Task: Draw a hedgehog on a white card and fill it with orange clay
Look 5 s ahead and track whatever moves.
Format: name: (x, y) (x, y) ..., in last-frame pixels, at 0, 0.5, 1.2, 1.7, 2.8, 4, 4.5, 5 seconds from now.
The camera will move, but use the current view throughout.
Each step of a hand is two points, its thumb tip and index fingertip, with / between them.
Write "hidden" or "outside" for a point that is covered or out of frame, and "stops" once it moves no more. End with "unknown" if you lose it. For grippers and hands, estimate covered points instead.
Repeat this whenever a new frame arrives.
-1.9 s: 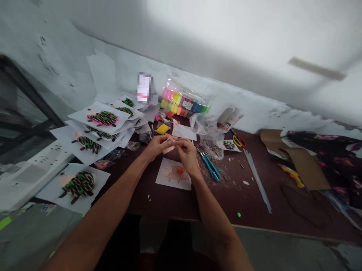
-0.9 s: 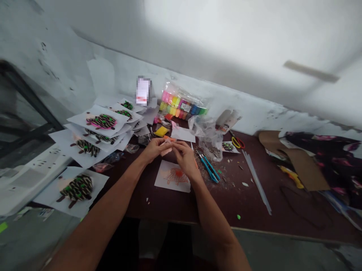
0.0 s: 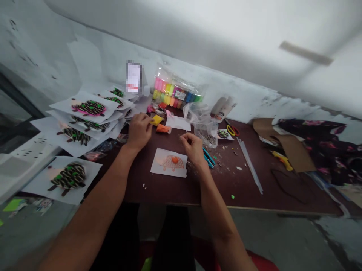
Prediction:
left hand: (152, 125)/(156, 122) (148, 125)/(153, 124) (168, 166)/(171, 153) (169, 167)/(172, 154) (169, 168)/(172, 154) (170, 168)/(172, 154) (169, 167)/(172, 154) (169, 165)/(173, 151)
right hand: (181, 137)/(179, 140) (183, 154)/(179, 154) (179, 168)/(172, 159) (171, 167)/(167, 161) (178, 166)/(176, 160) (172, 164)/(169, 157) (174, 164)/(174, 158) (175, 156)/(173, 149)

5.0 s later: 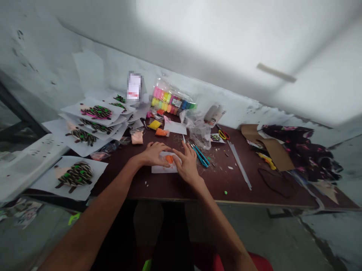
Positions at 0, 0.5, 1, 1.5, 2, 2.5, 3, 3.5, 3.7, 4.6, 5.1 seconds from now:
orange clay packet: (162, 132) (165, 133) (163, 130) (161, 127) (163, 131) (162, 132) (161, 132) (151, 141) (150, 150) hidden hidden
small piece of orange clay: hidden hidden hidden hidden hidden hidden hidden hidden (173, 150) (169, 157) (168, 158)
left hand: (168, 165)/(171, 152) (160, 132)/(166, 128) (164, 134)/(164, 128) (163, 127)/(161, 124) (166, 129)/(164, 128) (166, 131)/(164, 129) (166, 132)/(164, 129) (164, 131)/(163, 133) (163, 147)/(163, 146) (159, 150)/(160, 151) (159, 152)/(160, 151)
right hand: (173, 156)/(171, 150) (174, 134)/(171, 133) (170, 129)/(168, 130) (166, 128)/(166, 131) (169, 133)/(168, 132) (166, 135)/(165, 131) (165, 137)/(164, 137) unknown

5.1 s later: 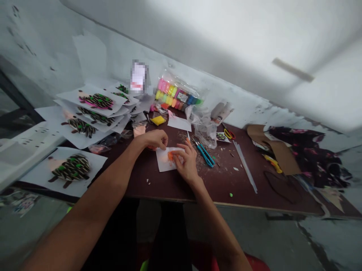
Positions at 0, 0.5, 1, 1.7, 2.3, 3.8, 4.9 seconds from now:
right hand: (174, 155)/(170, 154) (172, 164)/(168, 160) (176, 165)/(170, 161) (173, 167)/(167, 160) (166, 168)/(163, 162) stops

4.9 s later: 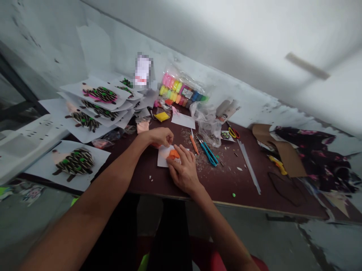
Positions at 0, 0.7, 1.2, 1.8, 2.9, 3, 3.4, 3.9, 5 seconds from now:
left hand: (166, 146)/(169, 145) (166, 146)/(168, 145) (166, 145)/(169, 145) (166, 146)/(169, 145) (166, 146)/(168, 145) (166, 146)/(168, 145) (166, 145)/(168, 146) (166, 145)/(168, 146) (167, 138)/(169, 140)
right hand: (171, 164)/(168, 160) (174, 160)/(172, 154) (173, 157)/(171, 152) (172, 161)/(169, 154) (176, 164)/(174, 158) (176, 165)/(174, 159) (178, 171)/(175, 162) (177, 166)/(173, 159) (178, 151)/(172, 150)

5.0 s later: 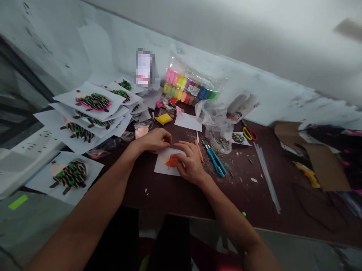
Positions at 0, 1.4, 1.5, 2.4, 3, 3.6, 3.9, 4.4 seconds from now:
left hand: (167, 145)/(170, 146) (162, 150)/(168, 150) stops
right hand: (178, 160)/(171, 159) (174, 164)/(169, 163) (176, 164)/(169, 164) (164, 166)/(166, 161) (175, 159)/(171, 157) (172, 165)/(166, 159) (173, 166)/(167, 160) (182, 161)/(171, 156)

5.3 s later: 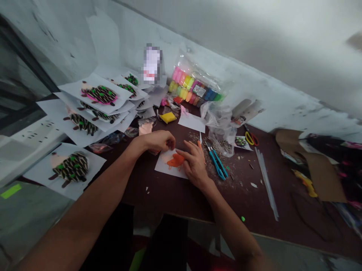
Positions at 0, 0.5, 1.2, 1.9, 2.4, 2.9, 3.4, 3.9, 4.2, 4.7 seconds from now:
right hand: (184, 159)/(175, 152) (180, 164)/(172, 158) (180, 162)/(171, 157) (186, 165)/(175, 159) (182, 168)/(171, 162) (186, 168)/(174, 161) (187, 164)/(175, 155) (186, 163)/(175, 154) (188, 163)/(177, 153) (195, 165)/(181, 154)

